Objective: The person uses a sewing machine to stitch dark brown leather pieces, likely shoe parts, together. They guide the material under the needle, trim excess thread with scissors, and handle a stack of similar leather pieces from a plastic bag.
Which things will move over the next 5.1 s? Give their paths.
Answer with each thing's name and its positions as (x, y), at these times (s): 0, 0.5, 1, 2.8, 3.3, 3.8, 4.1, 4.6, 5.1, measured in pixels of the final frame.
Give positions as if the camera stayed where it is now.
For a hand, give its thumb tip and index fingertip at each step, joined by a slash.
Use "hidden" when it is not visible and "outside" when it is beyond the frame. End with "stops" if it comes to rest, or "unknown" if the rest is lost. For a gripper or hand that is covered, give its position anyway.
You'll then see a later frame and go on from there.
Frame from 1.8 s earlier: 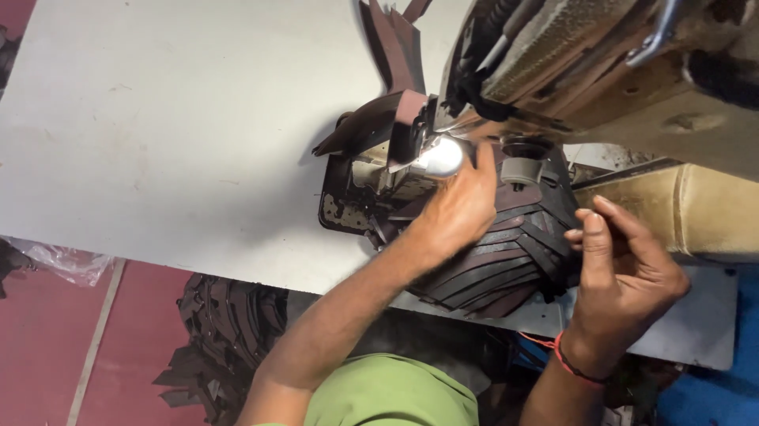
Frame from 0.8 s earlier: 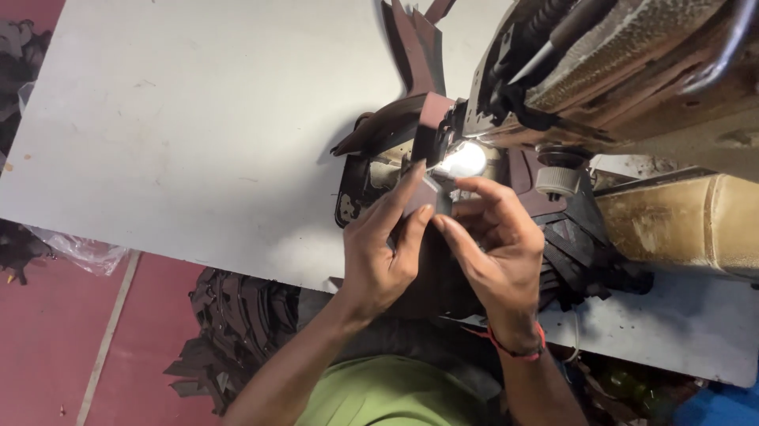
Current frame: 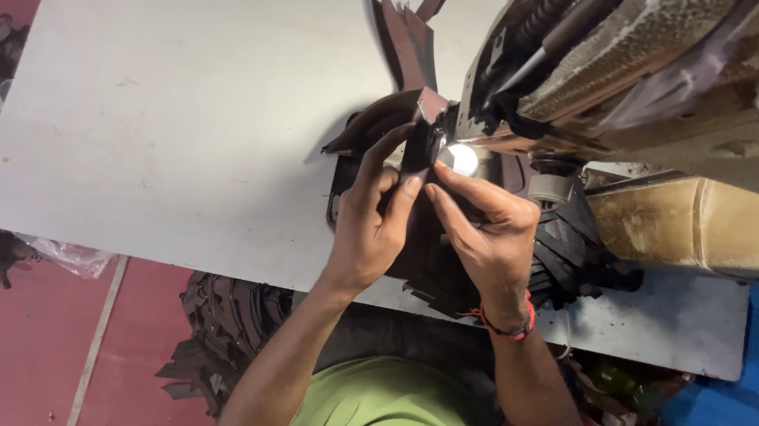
dark brown V-shaped leather piece: (417, 207) (411, 211) (415, 178) (410, 124) (415, 127) (415, 124) (420, 127) (408, 120) (423, 110)
left hand: (414, 178)/(402, 123) (410, 252)/(411, 209) (406, 227)/(405, 193) (407, 149)/(409, 131) (418, 168)/(415, 152) (416, 162)/(414, 147) (415, 158)/(416, 142) (419, 163)/(410, 138) (407, 227)/(388, 189)
right hand: (436, 190)/(443, 163) (435, 187)/(442, 164) (436, 189)/(442, 163) (721, 305)/(756, 313) (696, 295)/outside (558, 240)/(561, 222) (433, 205)/(441, 170) (432, 189)/(439, 162) (432, 188)/(441, 163)

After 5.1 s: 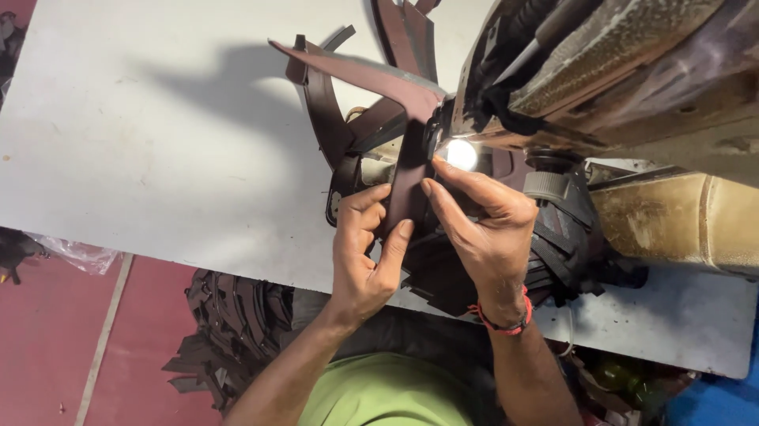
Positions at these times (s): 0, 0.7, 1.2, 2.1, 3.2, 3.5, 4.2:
dark brown V-shaped leather piece: (421, 109) (417, 101) (414, 95) (319, 65) stops
dark brown V-shaped leather piece: hidden hidden hidden (518, 208) (416, 220) (421, 217) (414, 204)
left hand: (406, 226)/(386, 188) (403, 203)/(394, 175) (408, 172)/(399, 150) (506, 193)/(512, 162) (417, 192)/(411, 159) (418, 177)/(414, 145) (413, 261)/(410, 225)
right hand: (430, 186)/(439, 161) (432, 188)/(438, 161) (434, 209)/(438, 186) (598, 261)/(611, 247) (437, 208)/(449, 185) (433, 204)/(441, 168) (436, 188)/(444, 161)

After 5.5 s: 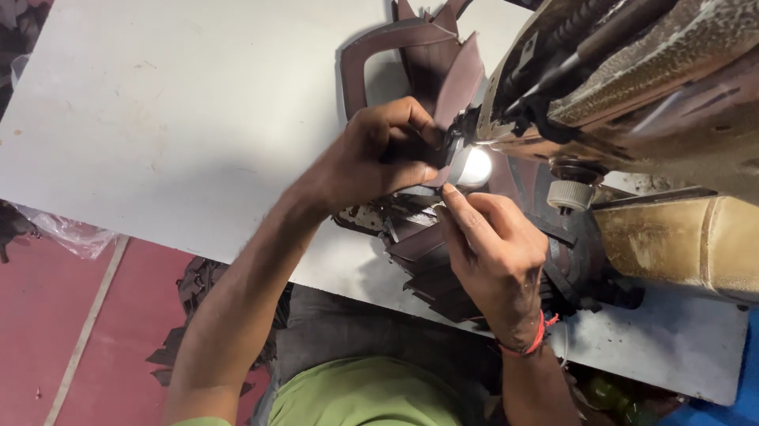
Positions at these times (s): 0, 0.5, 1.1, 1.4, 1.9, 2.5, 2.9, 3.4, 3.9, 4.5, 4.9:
dark brown V-shaped leather piece: (441, 160) (441, 140) (449, 121) (452, 122) (446, 122) (444, 122) (457, 120) (465, 111) (458, 103) (477, 92) (466, 79)
left hand: (433, 170)/(436, 143) (423, 162)/(434, 131) (425, 151)/(431, 125) (436, 159)/(438, 140) (432, 162)/(434, 146) (440, 162)/(433, 147) (428, 188)/(424, 158) (417, 211)/(402, 180) (417, 198)/(405, 175) (431, 160)/(427, 142) (467, 240)/(483, 220)
right hand: (445, 210)/(449, 184) (463, 193)/(459, 167) (708, 319)/(754, 340) (690, 307)/outside (707, 310)/(686, 289) (451, 193)/(460, 165) (447, 188)/(459, 161) (445, 187)/(456, 162) (444, 188)/(453, 164) (454, 199)/(464, 170) (577, 257)/(586, 238)

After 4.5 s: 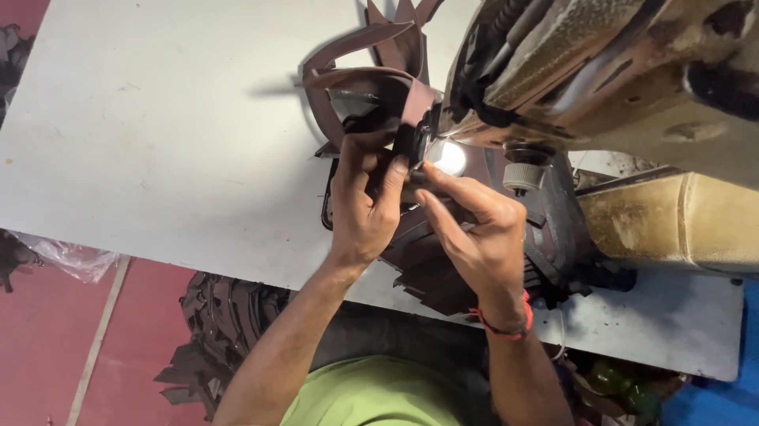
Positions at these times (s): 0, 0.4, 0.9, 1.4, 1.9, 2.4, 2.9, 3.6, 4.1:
dark brown V-shaped leather piece: (415, 88) (404, 76) stops
dark brown V-shaped leather piece: (481, 197) (481, 197) (510, 217) (434, 264) (407, 206) (398, 198) (396, 193) (400, 182) (402, 159)
left hand: (402, 159)/(397, 142) (446, 233)/(458, 212) (471, 231)/(496, 190) (432, 297)/(437, 257) (401, 182)/(401, 151) (395, 206)/(387, 176) (388, 242)/(384, 213) (392, 200)/(391, 177) (400, 171)/(402, 147)
right hand: (427, 194)/(433, 165) (551, 240)/(558, 221) (562, 240)/(576, 224) (453, 262)/(455, 250) (422, 193)/(430, 167) (418, 184)/(423, 160) (417, 186)/(424, 163) (411, 206)/(423, 167) (415, 200)/(412, 179)

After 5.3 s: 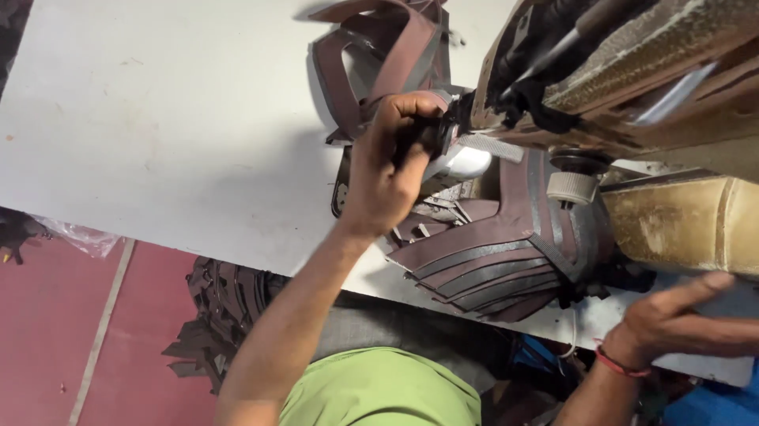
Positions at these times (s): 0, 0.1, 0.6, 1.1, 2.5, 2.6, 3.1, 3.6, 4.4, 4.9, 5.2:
dark brown V-shaped leather piece: (429, 116) (437, 119) (436, 137) (433, 127) (437, 104) (437, 101) (445, 88) stops
dark brown V-shaped leather piece: (512, 222) (512, 222) (512, 222) hidden hidden hidden hidden hidden (553, 263) (429, 222) (428, 212)
left hand: (416, 146)/(420, 115) (417, 149)/(426, 123) (426, 162)/(430, 137) (427, 146)/(425, 134) (415, 210)/(399, 178) (417, 205)/(402, 174) (420, 172)/(411, 148) (411, 179)/(402, 171) (462, 304)/(498, 294) (424, 213)/(422, 173) (422, 184)/(416, 146)
right hand: (731, 300)/outside (716, 287)/outside (735, 292)/outside (497, 214)/(506, 185) (440, 179)/(449, 153) (441, 178)/(449, 153) (442, 175)/(450, 149) (470, 208)/(477, 177) (589, 232)/(592, 201) (441, 218)/(455, 181) (440, 193)/(450, 164)

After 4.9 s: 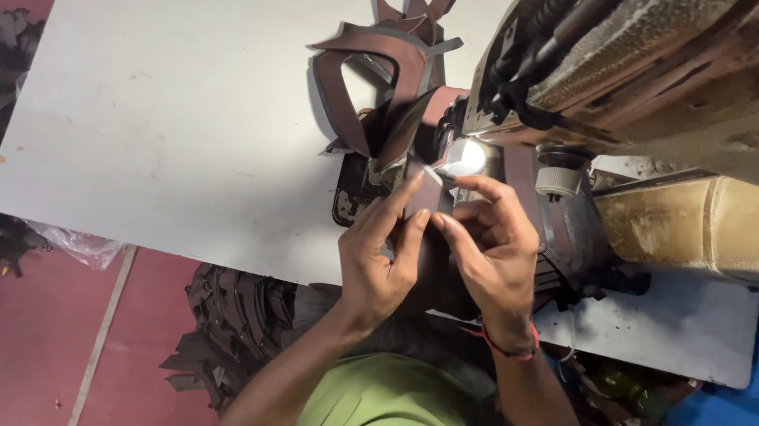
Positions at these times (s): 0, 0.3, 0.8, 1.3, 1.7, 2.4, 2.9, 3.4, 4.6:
dark brown V-shaped leather piece: (427, 225) (425, 215) (420, 202) (416, 202) (419, 187) (424, 164) (424, 138) (413, 129) (429, 125)
left hand: (422, 216)/(418, 177) (419, 188)/(413, 151) (417, 203)/(409, 164) (412, 250)/(410, 209) (409, 229)/(408, 198) (411, 178)/(409, 150) (413, 154)/(415, 124) (424, 162)/(414, 143) (418, 156)/(415, 135)
right hand: (439, 220)/(452, 184) (437, 196)/(446, 167) (438, 182)/(446, 154) (438, 182)/(446, 156) (440, 182)/(447, 158) (425, 213)/(430, 185) (441, 188)/(437, 164) unknown

